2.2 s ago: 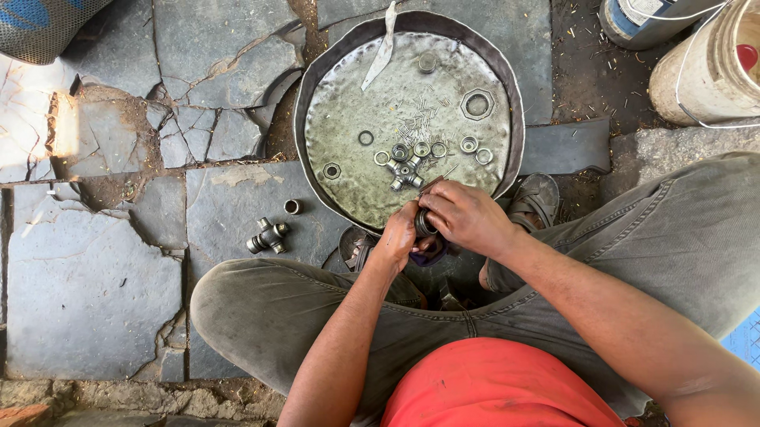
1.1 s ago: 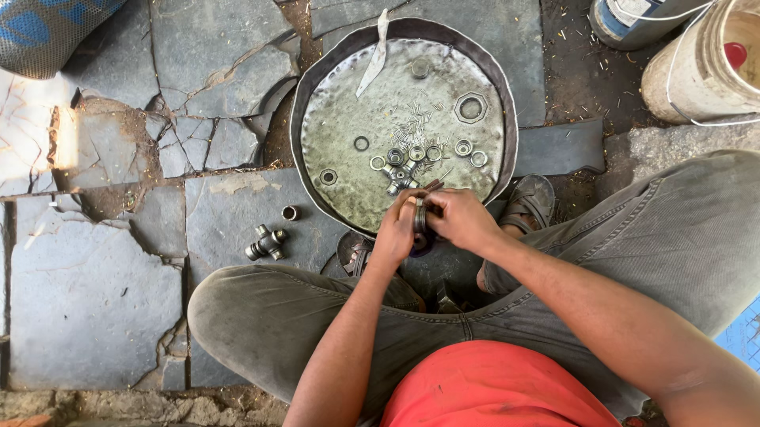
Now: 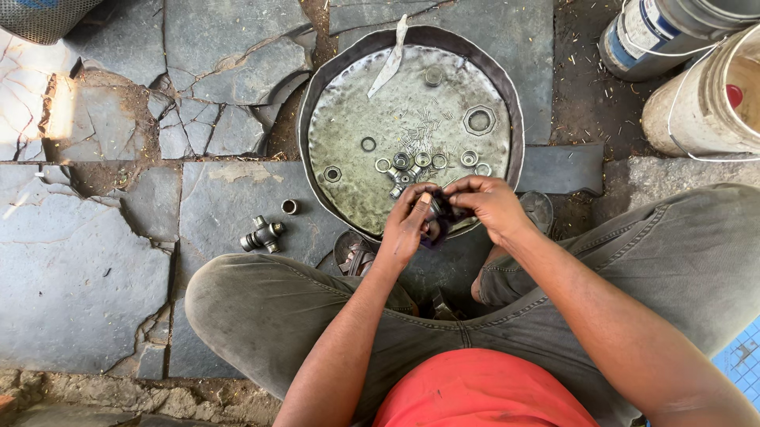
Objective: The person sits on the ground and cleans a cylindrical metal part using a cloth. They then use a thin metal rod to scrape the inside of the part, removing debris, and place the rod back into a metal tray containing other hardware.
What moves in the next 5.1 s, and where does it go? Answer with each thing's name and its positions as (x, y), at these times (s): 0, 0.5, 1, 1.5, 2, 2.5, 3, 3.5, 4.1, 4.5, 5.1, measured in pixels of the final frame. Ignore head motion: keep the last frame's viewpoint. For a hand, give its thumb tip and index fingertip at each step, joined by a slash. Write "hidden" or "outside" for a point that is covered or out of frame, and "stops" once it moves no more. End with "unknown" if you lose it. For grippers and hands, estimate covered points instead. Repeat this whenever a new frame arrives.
purple and tan cloth: (438, 221) (431, 234) (440, 216) (429, 234) (433, 242) (435, 243) (427, 223) (429, 234) (430, 237) (439, 221) (429, 227)
left hand: (426, 194)/(435, 190) (417, 190)/(424, 201) (397, 189)/(428, 211) (416, 198)/(436, 215) (419, 202)/(435, 218) (421, 204)/(435, 216) (407, 192)/(429, 208) (411, 195)/(431, 208) (418, 200)/(431, 210) (433, 205)/(447, 218) (426, 208)/(437, 202)
right hand: (454, 198)/(448, 192) (440, 215)/(433, 192) (467, 182)/(463, 175) (422, 232)/(420, 207) (422, 223)/(415, 204) (430, 202)/(429, 196) (430, 217)/(421, 185) (428, 208)/(422, 194) (421, 221)/(409, 201) (440, 190)/(442, 181) (430, 204)/(424, 187)

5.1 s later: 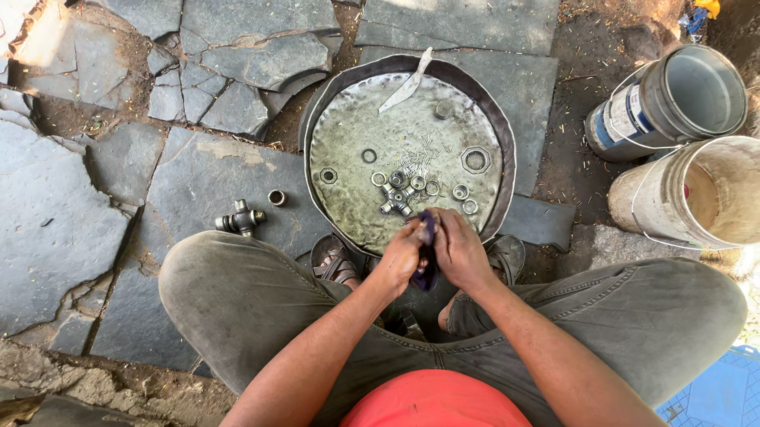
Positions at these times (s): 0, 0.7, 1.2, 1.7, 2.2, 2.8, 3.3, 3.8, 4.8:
purple and tan cloth: (426, 249) (430, 241) (438, 238) (447, 243) (448, 233) (436, 232) (473, 212) (428, 216) (442, 232)
left hand: (424, 231)/(435, 228) (434, 229)/(441, 234) (438, 226)/(435, 224) (447, 241)/(444, 239) (452, 243)/(449, 238) (432, 223)/(438, 232) (402, 198)/(407, 207) (422, 220)/(432, 222) (435, 224)/(436, 239)
right hand: (436, 226)/(433, 210) (442, 222)/(444, 210) (449, 220)/(449, 213) (456, 210)/(441, 209) (458, 206)/(447, 202) (445, 218)/(440, 208) (487, 196)/(490, 197) (430, 227)/(437, 208) (449, 218)/(446, 212)

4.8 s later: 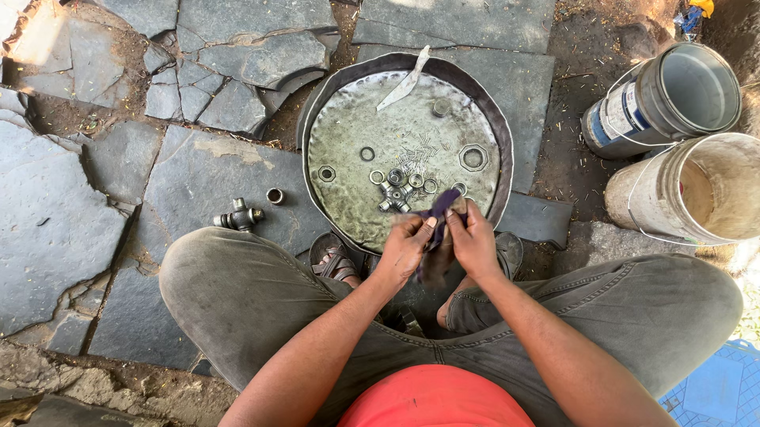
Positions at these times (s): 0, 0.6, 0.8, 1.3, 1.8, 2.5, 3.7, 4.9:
short metal bearing cup: hidden hidden hidden (418, 222) hidden hidden hidden (438, 228)
left hand: (433, 221)/(434, 237) (430, 221)/(434, 234) (419, 213)/(428, 223) (410, 208)/(422, 214) (411, 212)/(418, 219) (413, 211)/(424, 225) (420, 212)/(428, 228) (433, 237)/(432, 234)
right hand: (448, 215)/(445, 209) (446, 210)/(442, 205) (427, 234)/(428, 213) (430, 235)/(431, 210) (431, 240)/(429, 214) (432, 233)/(431, 215) (446, 237)/(436, 217) (447, 219)/(445, 214)

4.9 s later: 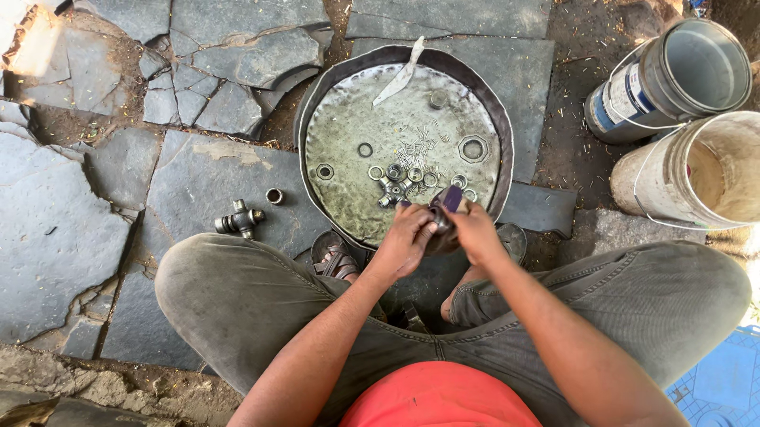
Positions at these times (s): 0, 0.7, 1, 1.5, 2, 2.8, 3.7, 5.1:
short metal bearing cup: (437, 218) (417, 218) (420, 218) (390, 196) (396, 208) (398, 201) (384, 194) (396, 184)
purple and tan cloth: (446, 216) (441, 230) (440, 231) (424, 257) (429, 255) (430, 245) (424, 251) (424, 232)
hollow cylindrical metal cup: (274, 196) (274, 196) (274, 196) (274, 196) (274, 196) (274, 196) (274, 196) (283, 118)
left hand: (432, 228)/(431, 225) (404, 201)/(410, 210) (405, 203)/(412, 211) (377, 192)/(380, 198) (392, 218)/(383, 216) (403, 224)/(401, 222) (395, 214)/(395, 215) (291, 129)/(272, 113)
right hand: (447, 209)/(445, 204) (439, 222)/(433, 220) (441, 220)/(433, 217) (426, 288)/(415, 280) (433, 276)/(420, 266) (433, 273)/(420, 262) (435, 273)/(419, 257) (416, 265)/(403, 253)

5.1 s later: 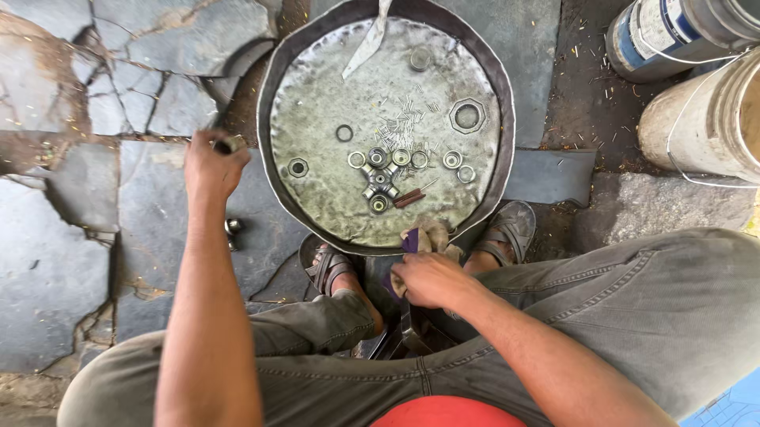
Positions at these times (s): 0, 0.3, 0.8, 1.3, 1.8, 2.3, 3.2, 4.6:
purple and tan cloth: (420, 247) (418, 258) (410, 278) (388, 287) (365, 297) (362, 309) (369, 306) (372, 294)
hollow cylindrical metal cup: (227, 146) (305, 181) (386, 210) (367, 215) (331, 209) (279, 226) (317, 228) (256, 209)
left hand: (245, 151)/(219, 134) (323, 202)/(311, 160) (392, 225)/(391, 180) (378, 237)/(383, 189) (362, 232)/(340, 175) (267, 193)/(321, 186) (371, 227)/(336, 181) (242, 174)/(288, 175)
right hand: (414, 288)/(399, 273) (416, 286)/(400, 270) (419, 296)/(404, 281) (423, 300)/(404, 279) (419, 301)/(403, 280) (421, 300)/(403, 280) stops

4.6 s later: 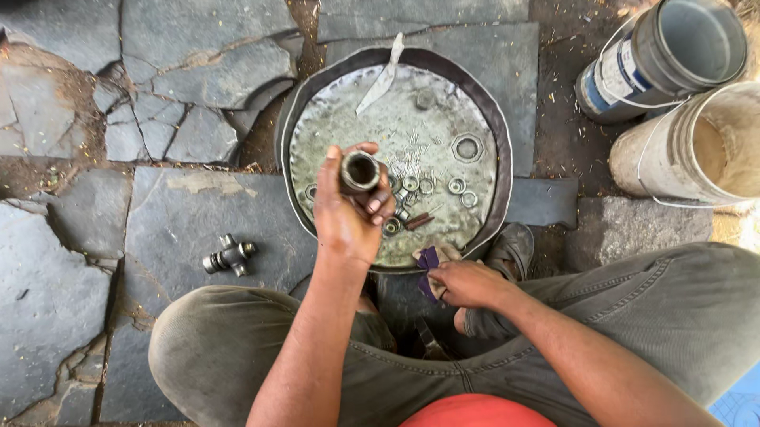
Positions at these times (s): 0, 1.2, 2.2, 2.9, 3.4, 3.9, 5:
purple and tan cloth: (435, 266) (424, 240) stops
hollow cylindrical metal cup: (360, 172) (356, 170) (371, 178) (376, 181) (420, 205) (420, 210) (422, 218)
thin metal rod: hidden hidden hidden (444, 222) (450, 203) (453, 207) (454, 217)
left hand: (331, 150)/(369, 153) (320, 149)/(364, 151) (339, 155)/(377, 162) (350, 154)/(381, 170) (440, 196)/(441, 193) (449, 216)/(448, 205) (448, 225)/(449, 216)
right hand: (449, 293)/(433, 278) (421, 210)/(423, 220) (421, 196)/(424, 192) (457, 217)/(448, 222) (466, 209)/(461, 200) (467, 214)/(463, 200) (466, 218)/(463, 214)

